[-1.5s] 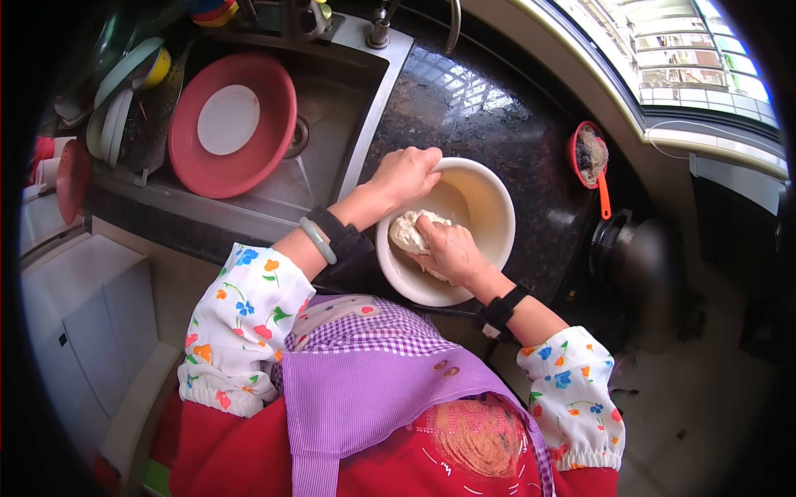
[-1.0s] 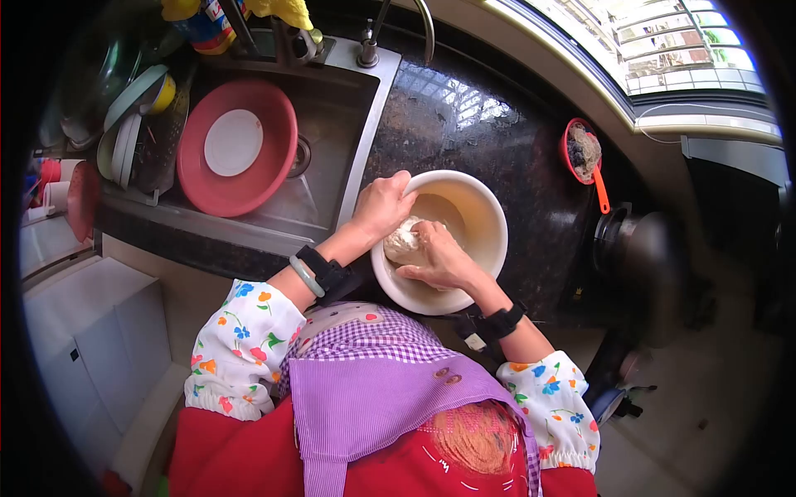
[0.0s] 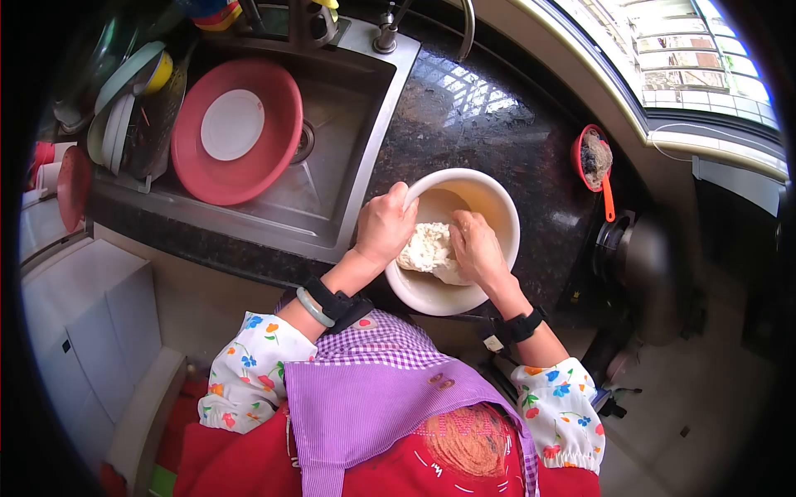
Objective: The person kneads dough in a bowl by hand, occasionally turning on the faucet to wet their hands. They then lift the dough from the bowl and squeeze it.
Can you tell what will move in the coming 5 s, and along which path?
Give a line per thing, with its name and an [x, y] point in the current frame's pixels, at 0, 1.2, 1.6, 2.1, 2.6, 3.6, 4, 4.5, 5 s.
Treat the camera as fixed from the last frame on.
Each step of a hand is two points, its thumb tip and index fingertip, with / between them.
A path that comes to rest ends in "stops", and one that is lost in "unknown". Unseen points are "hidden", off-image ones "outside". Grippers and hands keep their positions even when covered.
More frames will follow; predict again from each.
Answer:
white mixing bowl: [450, 241] [458, 249] [461, 207] [468, 210] [458, 222] [457, 229] [460, 230] [448, 215] [455, 237]
lump of white dough: [432, 250] [454, 240] [466, 235] [445, 212] [449, 220] [435, 230] [436, 226] [428, 212] [431, 231]
left hand: [416, 202]/[403, 203] [429, 200]/[416, 202] [429, 159]/[414, 159] [431, 162]/[419, 165] [435, 169]/[423, 165] [446, 172]/[435, 165] [430, 182]/[407, 170] [434, 155]/[410, 154] [463, 177]/[439, 168]
right hand: [459, 227]/[459, 219] [454, 237]/[467, 199] [470, 261]/[473, 238] [435, 201]/[433, 177] [455, 200]/[462, 184] [434, 211]/[432, 210] [443, 215]/[440, 197] [425, 199]/[437, 173] [434, 221]/[432, 222]

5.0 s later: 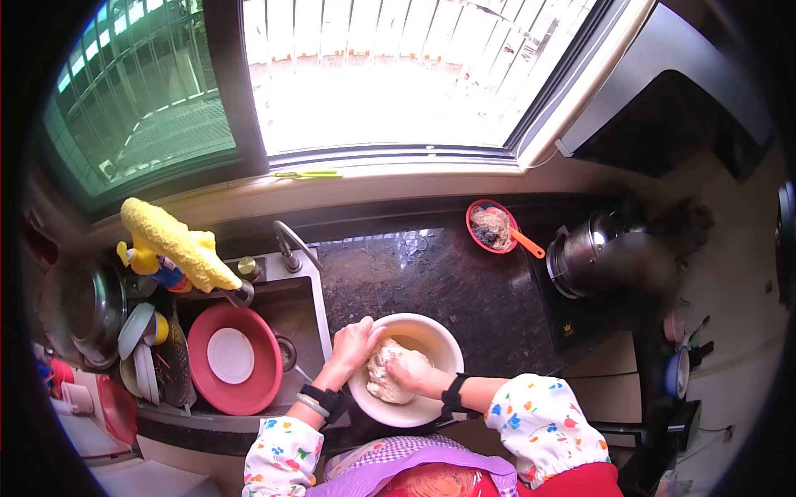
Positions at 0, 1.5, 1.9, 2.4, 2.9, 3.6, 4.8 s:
lump of white dough: [393, 373] [386, 372] [384, 370] [385, 377] [384, 386] [379, 384] [396, 342]
left hand: [384, 328]/[368, 332] [361, 337]/[351, 348] [361, 338]/[350, 346] [362, 336]/[350, 342] [368, 337]/[355, 344] [365, 338]/[352, 345] [361, 331]/[349, 339]
right hand: [389, 366]/[392, 366] [399, 376]/[401, 374] [403, 371]/[394, 361] [371, 365]/[372, 349] [398, 386]/[394, 379] [409, 393]/[375, 379] [419, 383]/[402, 346]

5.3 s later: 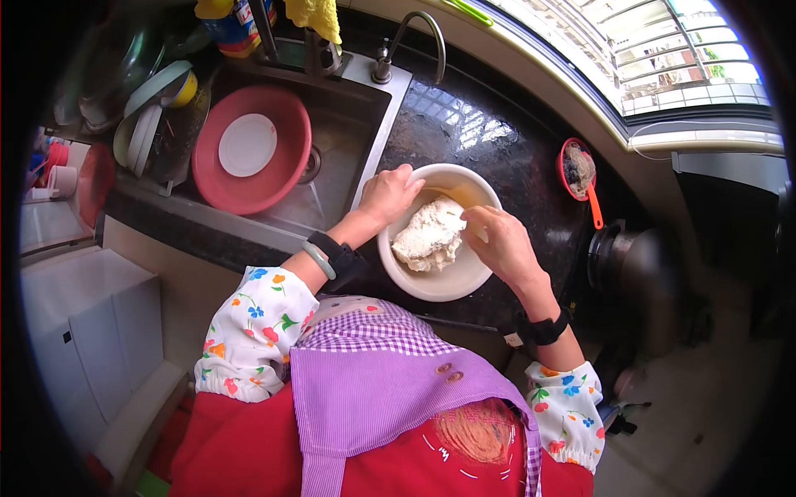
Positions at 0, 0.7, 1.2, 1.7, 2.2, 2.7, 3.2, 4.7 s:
white mixing bowl: [439, 232] [441, 230] [446, 254] [450, 253] [451, 254] [449, 253] [451, 246] [451, 246]
lump of white dough: [429, 234] [423, 232] [426, 244] [430, 254] [424, 253] [433, 244] [428, 235] [431, 237]
left hand: [423, 181]/[406, 183] [422, 183]/[406, 186] [435, 203]/[418, 203] [439, 208]/[424, 209] [439, 206]/[422, 207] [431, 207]/[415, 211] [369, 154]/[403, 187] [329, 54]/[327, 51]
right hand: [464, 240]/[459, 216] [422, 233]/[404, 212] [452, 254]/[447, 209] [444, 217]/[450, 244] [435, 232]/[439, 243] [411, 254]/[433, 274] [411, 222]/[432, 249] [413, 225]/[432, 251]

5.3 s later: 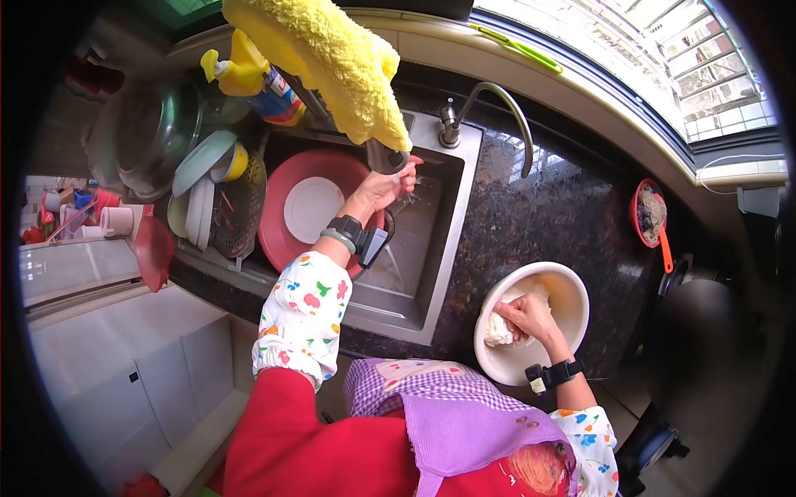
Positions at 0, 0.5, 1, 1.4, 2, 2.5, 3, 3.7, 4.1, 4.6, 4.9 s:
lump of white dough: [512, 316] [514, 315] [518, 309] [519, 310] [516, 311] [508, 306] [509, 328] [511, 323] [521, 324] [523, 350] [519, 335]
left hand: [411, 156]/[416, 165] [418, 165]/[413, 171] [401, 195]/[405, 178] [377, 112]/[378, 115] [398, 131]/[386, 113] [458, 266]/[441, 264] [514, 279]/[499, 276] [518, 292]/[503, 296] [520, 290]/[505, 291] [517, 291]/[503, 293] [516, 294]/[501, 300]
right hand: [496, 304]/[514, 329] [496, 303]/[513, 328] [500, 329]/[510, 329] [500, 333]/[511, 331] [536, 321]/[555, 306] [517, 299]/[539, 286] [514, 332]/[516, 319] [513, 314]/[512, 312] [539, 294]/[534, 286] [536, 366]/[535, 362] [522, 344]/[519, 343]

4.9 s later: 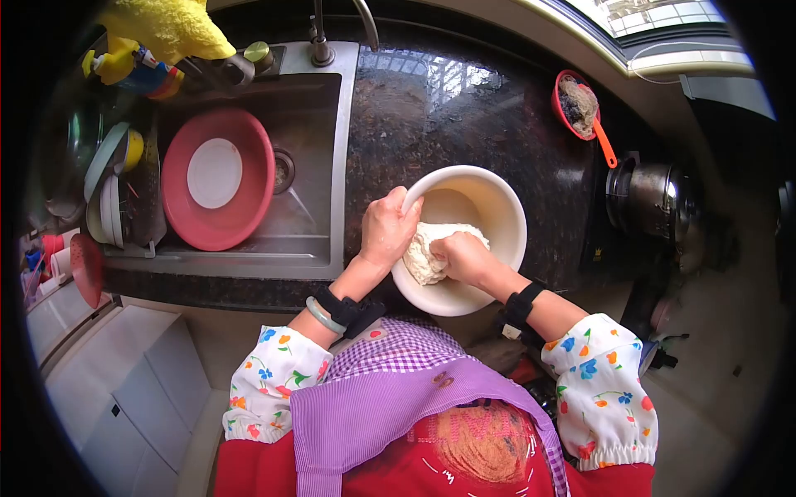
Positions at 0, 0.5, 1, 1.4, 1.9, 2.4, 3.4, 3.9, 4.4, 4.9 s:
white mixing bowl: [458, 240] [458, 243] [458, 248] [465, 243] [467, 236] [460, 268] [455, 264] [454, 252] [447, 269] [448, 260]
lump of white dough: [442, 251] [433, 254] [438, 261] [453, 255] [446, 227] [443, 259] [434, 266] [446, 254] [428, 281] [432, 267]
left hand: [420, 201]/[404, 210] [420, 197]/[404, 204] [429, 183]/[407, 202] [429, 188]/[406, 212] [425, 184]/[407, 207] [424, 224]/[397, 227] [442, 209]/[424, 210] [414, 218]/[398, 221] [432, 209]/[414, 207] [430, 208]/[414, 208]
right hand: [447, 261]/[444, 260] [448, 248]/[428, 231] [425, 247]/[426, 234] [461, 272]/[461, 268] [432, 210]/[427, 205] [476, 235]/[472, 228] [431, 237]/[429, 235] [471, 242]/[469, 223] [447, 296]/[449, 287] [439, 246]/[435, 245]

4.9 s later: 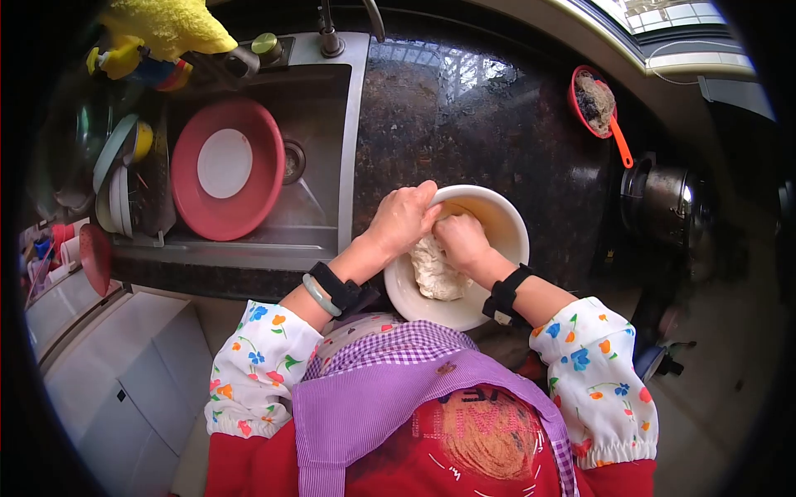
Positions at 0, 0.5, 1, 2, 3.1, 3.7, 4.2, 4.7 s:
white mixing bowl: [456, 257] [455, 258] [455, 257] [464, 249] [463, 248] [466, 249] [466, 246] [469, 242]
lump of white dough: [440, 262] [445, 257] [452, 282] [447, 250] [439, 251] [453, 244] [466, 270] [456, 239]
left hand: [440, 203]/[424, 203] [440, 200]/[421, 197] [436, 199]/[417, 198] [422, 215]/[408, 218] [454, 189]/[428, 200] [454, 184]/[430, 193] [447, 185]/[424, 195] [439, 192]/[421, 209]
right hand: [448, 242]/[445, 240] [469, 248]/[458, 228] [463, 299]/[460, 282] [462, 244]/[458, 231] [453, 237]/[451, 234] [467, 224]/[465, 199] [474, 296]/[472, 281] [457, 242]/[452, 238]

